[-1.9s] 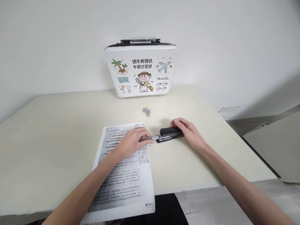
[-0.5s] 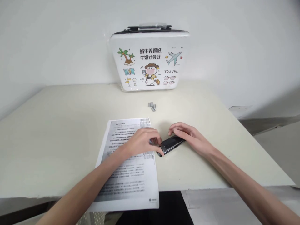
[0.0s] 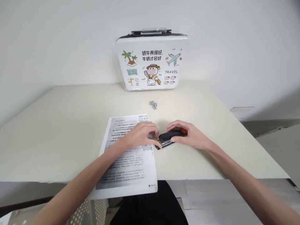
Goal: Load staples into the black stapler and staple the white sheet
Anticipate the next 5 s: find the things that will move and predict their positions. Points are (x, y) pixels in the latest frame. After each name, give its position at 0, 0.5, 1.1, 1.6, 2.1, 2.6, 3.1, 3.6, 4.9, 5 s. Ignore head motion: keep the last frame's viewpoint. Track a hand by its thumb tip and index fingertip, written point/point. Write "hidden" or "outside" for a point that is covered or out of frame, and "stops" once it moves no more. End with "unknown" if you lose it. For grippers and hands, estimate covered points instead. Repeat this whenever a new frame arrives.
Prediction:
black stapler: (172, 137) (169, 140) (170, 139) (169, 141) (167, 142) (169, 142) (171, 140) (171, 138) (166, 139) (167, 141)
white printed sheet: (127, 152) (126, 154) (129, 149) (124, 153) (115, 159) (101, 177) stops
left hand: (163, 149)/(155, 140) (141, 204)/(146, 164) (134, 180)/(155, 162) (157, 194)/(158, 165) (161, 161)/(155, 138) (160, 157)/(157, 137) (160, 157)/(156, 136) (160, 157)/(156, 136) (156, 156)/(153, 135) (156, 156)/(152, 135)
right hand: (170, 140)/(168, 131) (168, 141)/(168, 134) (168, 140)/(168, 135) (168, 136)/(168, 135) (155, 124)/(157, 130) (156, 128)/(157, 131) (159, 126)/(158, 129) (158, 124)/(158, 126) (151, 129)/(150, 124) (152, 128)/(150, 122)

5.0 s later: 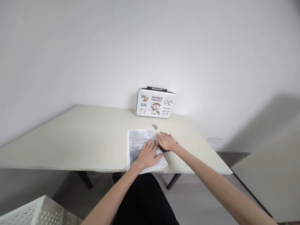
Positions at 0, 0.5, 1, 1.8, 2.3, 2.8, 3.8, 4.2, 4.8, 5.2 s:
left hand: (162, 154)/(159, 143) (159, 154)/(157, 144) (156, 153)/(155, 144) (155, 151)/(155, 144) (152, 149)/(154, 141) (151, 149)/(154, 141) (167, 145)/(163, 146) (148, 135)/(146, 135) (138, 136)/(138, 132) (140, 137)/(140, 133)
right hand: (158, 137)/(156, 135) (164, 136)/(161, 140) (165, 136)/(162, 141) (173, 136)/(170, 144) (174, 134)/(170, 140) (173, 134)/(171, 140) (176, 136)/(174, 144) (177, 137)/(173, 144) (176, 139)/(171, 144) (175, 140)/(172, 143)

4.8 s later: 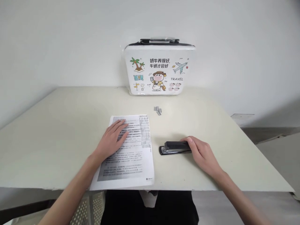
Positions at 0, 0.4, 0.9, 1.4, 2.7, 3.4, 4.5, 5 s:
black stapler: (176, 148) (176, 147) (175, 146) (176, 145) (187, 153) (169, 121) (133, 109) (132, 104)
long staple strip: hidden hidden hidden hidden hidden hidden (113, 122) (155, 126)
left hand: (128, 133)/(129, 125) (129, 136)/(130, 128) (162, 146)/(164, 142) (157, 140)/(158, 139) (148, 151)/(152, 137) (136, 112)/(137, 111) (114, 110)/(120, 110) (154, 118)/(167, 123)
right hand: (189, 139)/(179, 143) (188, 141)/(181, 143) (192, 136)/(185, 137) (186, 144)/(182, 139) (195, 163)/(192, 162) (169, 125)/(172, 122) (128, 113)/(127, 109) (160, 132)/(157, 131)

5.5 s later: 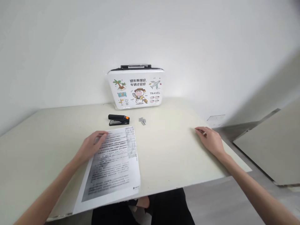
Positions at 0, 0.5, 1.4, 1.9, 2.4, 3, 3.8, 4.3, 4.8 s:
black stapler: (119, 119) (119, 119) (119, 119) (119, 119) (119, 119) (119, 119) (108, 124) (106, 126) (106, 126)
white printed sheet: (112, 164) (123, 171) (183, 147) stops
long staple strip: (175, 136) (204, 135) (201, 133) (199, 131) (198, 135) stops
small pile of staple strips: (142, 121) (142, 121) (142, 121) (142, 121) (142, 121) (135, 121) (123, 122) (120, 125) (120, 128)
left hand: (108, 135)/(109, 135) (119, 159)/(119, 140) (174, 144)/(171, 127) (152, 142)/(154, 134) (125, 129)/(128, 130) (123, 127)/(126, 128) (118, 126)/(122, 127) (111, 127)/(115, 127) (103, 157)/(106, 158)
right hand: (197, 131)/(196, 131) (198, 132)/(196, 130) (199, 128)/(200, 128) (195, 133)/(194, 129) (170, 142)/(168, 130) (134, 124)/(136, 118) (124, 122)/(120, 117) (127, 136)/(125, 126) (127, 166)/(117, 154)

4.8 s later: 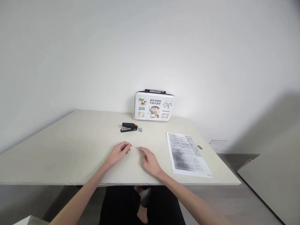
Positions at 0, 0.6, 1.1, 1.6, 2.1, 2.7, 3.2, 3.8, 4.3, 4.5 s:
white printed sheet: (186, 152) (186, 152) (186, 152) (186, 152) (184, 151) (170, 156) (152, 160) (133, 158) stops
left hand: (132, 145)/(132, 148) (114, 155)/(114, 157) (114, 156)/(114, 157) (113, 156)/(114, 157) (112, 156)/(113, 157) (112, 157)/(113, 158) (112, 157)/(113, 158) (113, 158)/(114, 159) (132, 129)/(130, 123) (132, 127)/(130, 125)
right hand: (145, 158)/(138, 148) (147, 158)/(141, 155) (155, 162)/(150, 162) (200, 158)/(200, 152) (194, 159)/(195, 153) (182, 163)/(183, 155) (163, 164)/(164, 155) (164, 162)/(161, 154) (178, 163)/(175, 158) (178, 163)/(175, 157)

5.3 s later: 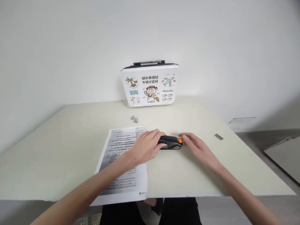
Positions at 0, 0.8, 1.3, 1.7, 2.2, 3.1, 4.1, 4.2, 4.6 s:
left hand: (164, 143)/(164, 138) (156, 148)/(155, 145) (158, 147)/(155, 147) (157, 148)/(154, 147) (146, 149)/(145, 147) (139, 122)/(139, 121) (151, 144)/(153, 143) (151, 145)/(153, 144) (152, 145)/(154, 145)
right hand: (183, 137)/(179, 137) (174, 128)/(170, 131) (172, 128)/(169, 132) (172, 131)/(170, 134) (173, 131)/(170, 135) (173, 131)/(170, 135) (174, 125)/(172, 130) stops

